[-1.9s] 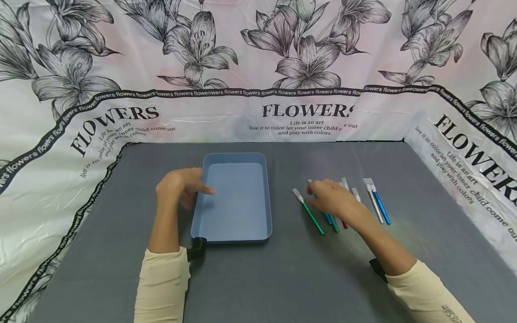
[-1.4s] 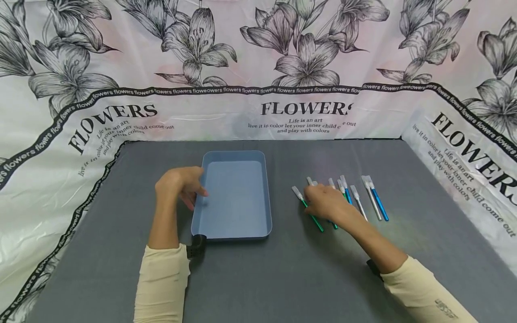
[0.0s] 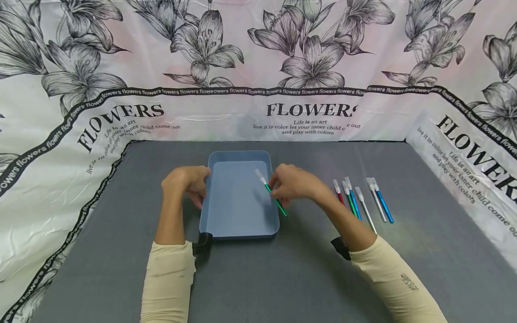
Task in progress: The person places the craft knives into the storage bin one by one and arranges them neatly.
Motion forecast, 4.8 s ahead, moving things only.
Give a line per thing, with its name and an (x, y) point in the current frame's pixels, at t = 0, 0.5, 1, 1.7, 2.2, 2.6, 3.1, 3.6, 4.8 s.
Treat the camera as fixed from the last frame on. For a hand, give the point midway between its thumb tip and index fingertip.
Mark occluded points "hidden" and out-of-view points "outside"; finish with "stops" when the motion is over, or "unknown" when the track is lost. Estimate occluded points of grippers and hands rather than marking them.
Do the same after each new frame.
green craft knife: (271, 193) (235, 205) (217, 214) (210, 214) stops
right hand: (274, 192) (244, 207) (221, 211) (217, 210) (226, 198) (253, 194) (296, 175) (324, 179) (328, 193)

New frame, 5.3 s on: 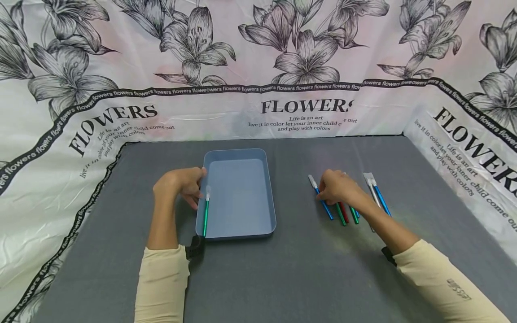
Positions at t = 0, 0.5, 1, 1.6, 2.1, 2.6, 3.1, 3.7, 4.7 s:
blue craft knife: (321, 197) (321, 198) (318, 196) (307, 188) (291, 185) (266, 183) (247, 191) (229, 201) (215, 214)
right hand: (322, 198) (323, 199) (320, 195) (310, 188) (294, 184) (270, 183) (250, 191) (231, 201) (218, 205)

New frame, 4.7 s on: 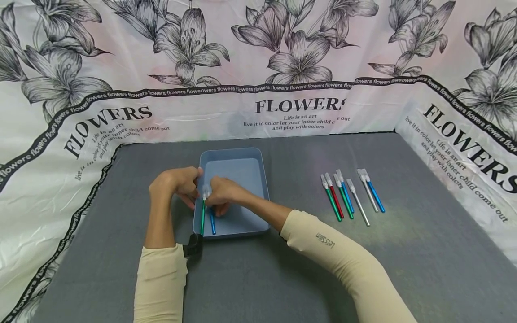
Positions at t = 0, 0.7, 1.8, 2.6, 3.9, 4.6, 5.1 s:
green craft knife: (331, 198) (331, 198) (331, 198) (331, 198) (330, 199) (328, 198) (314, 188)
right hand: (215, 204) (215, 207) (243, 192) (294, 179) (333, 196) (333, 198) (324, 192)

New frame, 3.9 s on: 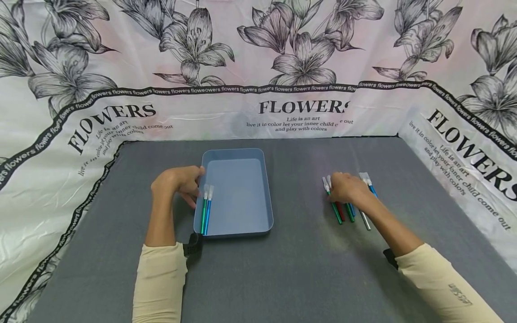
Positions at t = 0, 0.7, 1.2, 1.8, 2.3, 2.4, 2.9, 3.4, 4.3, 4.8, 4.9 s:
green craft knife: (332, 201) (330, 200) (316, 190) (282, 187) (240, 196) (235, 199) (226, 206) (219, 210) (214, 210) stops
right hand: (335, 198) (334, 201) (325, 194) (288, 191) (246, 200) (243, 201) (230, 206) (224, 206) (219, 209) stops

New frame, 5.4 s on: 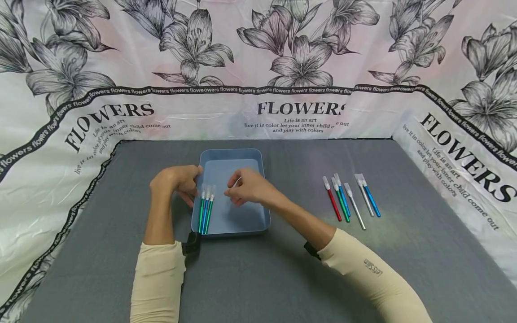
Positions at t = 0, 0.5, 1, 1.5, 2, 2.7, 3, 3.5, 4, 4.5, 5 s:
red craft knife: (332, 198) (332, 198) (332, 198) (332, 198) (332, 198) (331, 198) (329, 198) (322, 195) (308, 190) (289, 186) (269, 187)
right hand: (231, 192) (261, 185) (302, 181) (329, 189) (333, 193) (334, 199) (332, 200) (327, 197) (312, 191) (294, 188) (273, 189)

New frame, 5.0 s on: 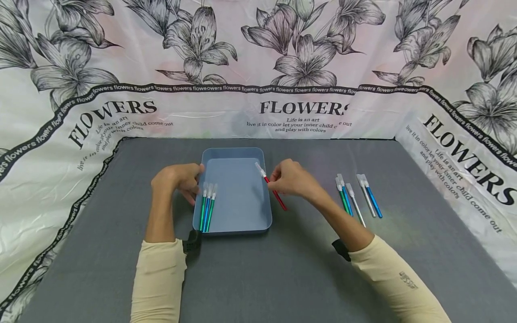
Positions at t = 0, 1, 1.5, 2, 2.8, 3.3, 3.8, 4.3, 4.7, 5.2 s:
red craft knife: (271, 187) (227, 207) (221, 208) (216, 208) stops
right hand: (276, 188) (234, 205) (225, 208) (224, 210) (242, 200) (261, 194) (302, 181) (338, 189) (345, 198) (345, 199)

